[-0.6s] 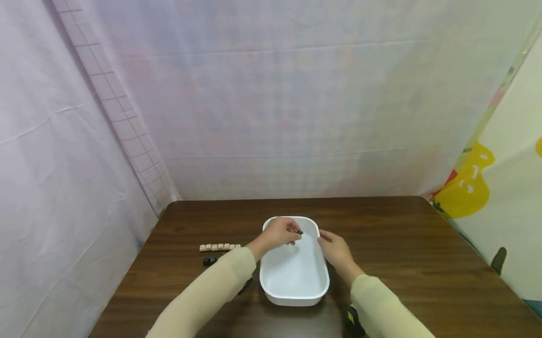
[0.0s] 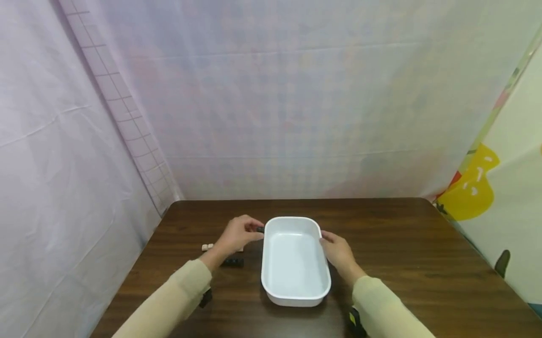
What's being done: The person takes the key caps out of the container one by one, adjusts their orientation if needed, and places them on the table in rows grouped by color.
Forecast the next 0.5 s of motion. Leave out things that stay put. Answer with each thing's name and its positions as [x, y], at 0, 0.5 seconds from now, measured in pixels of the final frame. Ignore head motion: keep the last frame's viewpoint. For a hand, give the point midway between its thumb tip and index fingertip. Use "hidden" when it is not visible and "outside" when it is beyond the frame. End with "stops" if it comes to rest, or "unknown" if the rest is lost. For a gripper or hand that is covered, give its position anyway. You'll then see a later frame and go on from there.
black key cap: [261, 230] [202, 254]
left hand: [271, 229] [214, 254]

